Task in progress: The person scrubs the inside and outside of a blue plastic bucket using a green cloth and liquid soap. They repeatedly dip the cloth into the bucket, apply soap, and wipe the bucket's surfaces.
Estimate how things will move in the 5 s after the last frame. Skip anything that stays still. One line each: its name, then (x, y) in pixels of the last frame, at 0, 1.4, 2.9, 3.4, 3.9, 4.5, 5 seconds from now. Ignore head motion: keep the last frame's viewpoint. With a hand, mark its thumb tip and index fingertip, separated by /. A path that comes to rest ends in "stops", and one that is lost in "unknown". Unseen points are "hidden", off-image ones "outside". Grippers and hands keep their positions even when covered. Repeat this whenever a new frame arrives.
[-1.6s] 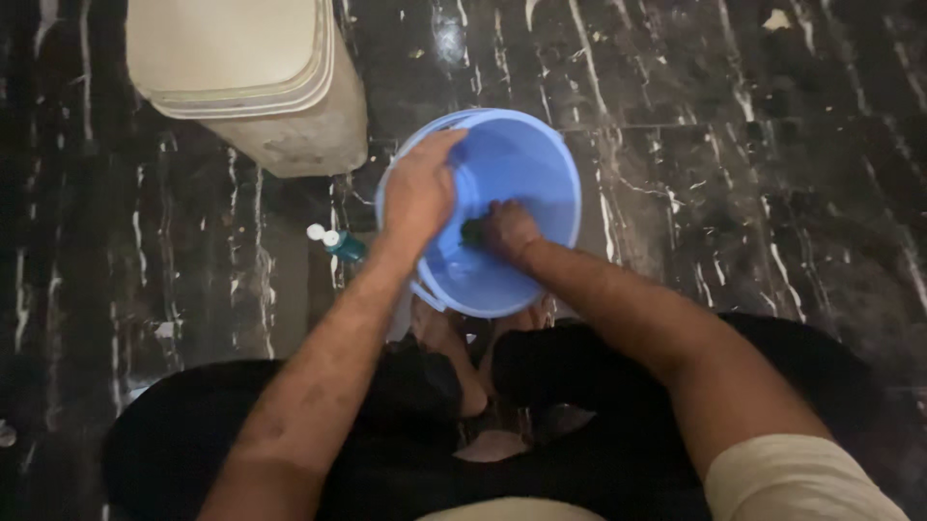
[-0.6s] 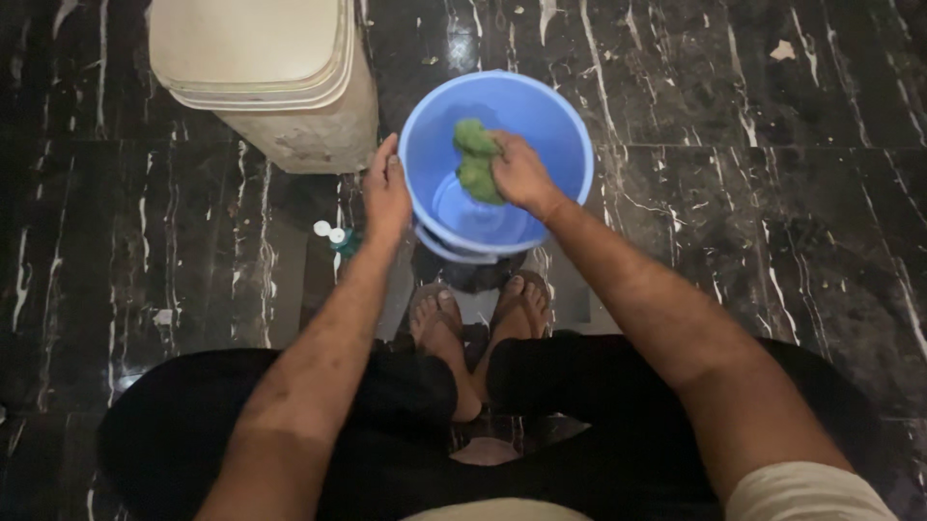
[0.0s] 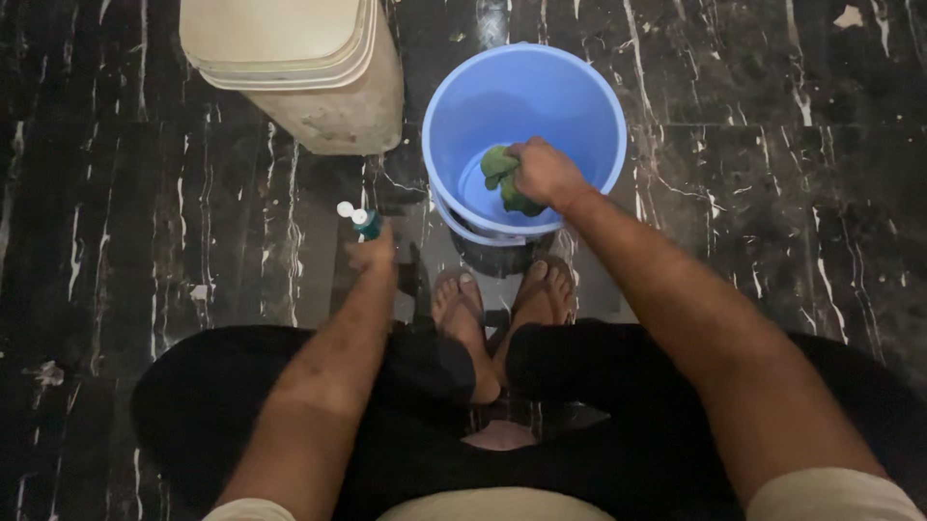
green cloth: (507, 178) (525, 136) (538, 123) (533, 147) stops
teal soap bottle with white cap: (368, 226) (483, 151) (505, 139) (509, 159) (510, 141) (511, 142) (509, 150)
left hand: (388, 226)/(351, 239) (490, 166)/(469, 110) (502, 157)/(506, 111) (502, 171)/(510, 133) (503, 164)/(501, 129) (502, 168)/(498, 135) (500, 171)/(493, 139)
right hand: (516, 171)/(507, 154) (540, 124)/(528, 113) (556, 118)/(555, 99) (549, 141)/(544, 121) stops

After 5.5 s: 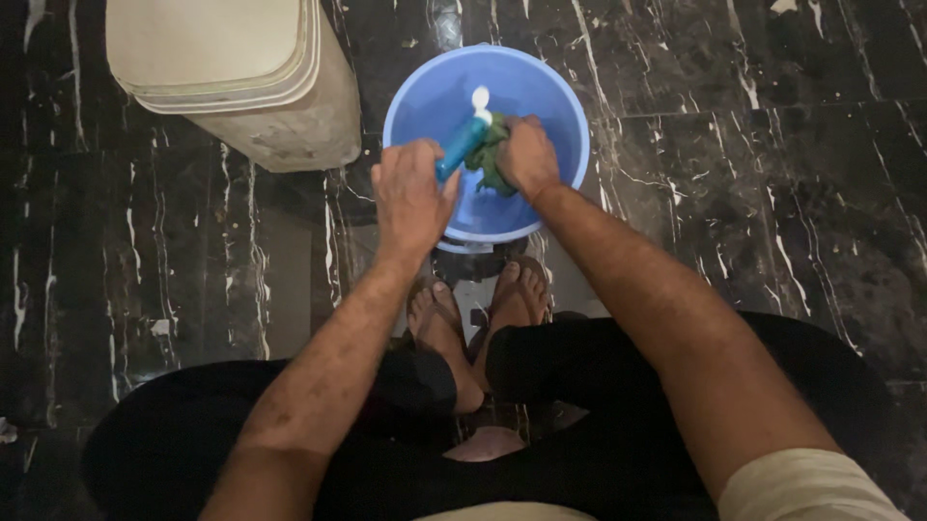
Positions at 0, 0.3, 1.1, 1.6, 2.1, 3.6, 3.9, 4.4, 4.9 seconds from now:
blue plastic bucket: (485, 146) (485, 146) (485, 146) (485, 146) (485, 146) (458, 165) (459, 171) (470, 180) (479, 198)
green cloth: (490, 156) (490, 161) (485, 147) (477, 153) (469, 163) (446, 172) (442, 192) (436, 228) hidden
teal soap bottle with white cap: (459, 148) (461, 149) (327, 179) (354, 240) (348, 225) stops
left hand: (455, 176)/(439, 153) (455, 177)/(432, 157) (351, 179)/(311, 178) (369, 250)/(342, 241) (392, 160)/(414, 158) (396, 150)/(432, 95) (407, 164)/(438, 110) (419, 145)/(457, 102) (453, 171)/(494, 136)
right hand: (507, 141)/(504, 121) (505, 142)/(501, 127) (505, 135)/(503, 119) (496, 140)/(493, 125) (489, 149)/(485, 132) (446, 176)/(449, 172) (386, 182)/(374, 188) (423, 217)/(421, 200) (430, 174)/(429, 152)

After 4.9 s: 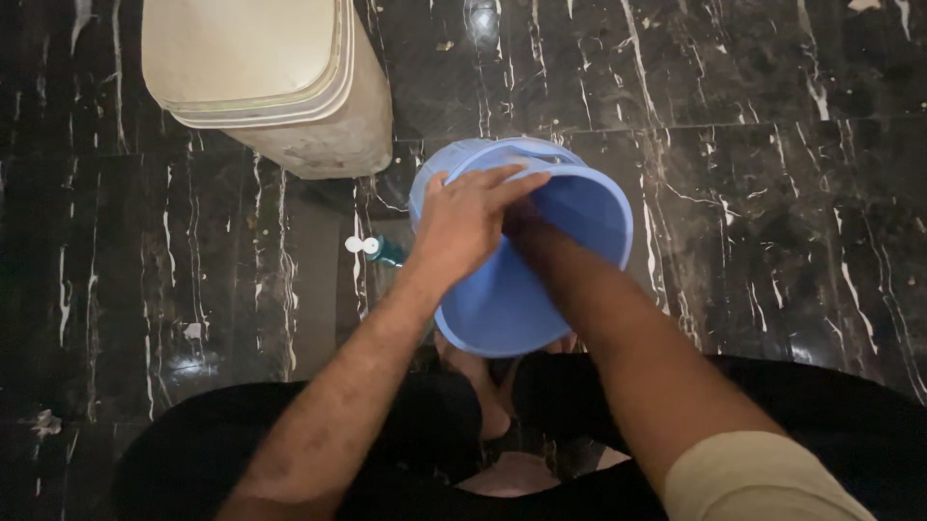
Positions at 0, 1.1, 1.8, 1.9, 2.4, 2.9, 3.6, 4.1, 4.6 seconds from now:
blue plastic bucket: (521, 246) (510, 234) (521, 237) (520, 233) (503, 218) (520, 234) (519, 227) (508, 208) (506, 213)
green cloth: hidden hidden hidden hidden (464, 264) (480, 273) (469, 270) (515, 126) (489, 136)
left hand: (492, 209)/(540, 174) (460, 183)/(482, 151) (480, 188)/(503, 152) (481, 182)/(504, 148) (438, 178)/(456, 134) (487, 197)/(512, 157) (459, 187)/(476, 139) (443, 165)/(446, 125) (434, 159)/(447, 126)
right hand: (464, 194)/(464, 169) (420, 240)/(405, 226) (447, 206)/(440, 200) (466, 164)/(460, 160) (472, 273)/(472, 272) (468, 248)/(459, 257) (457, 270)/(459, 269) (538, 106)/(514, 109) (503, 110)/(483, 126)

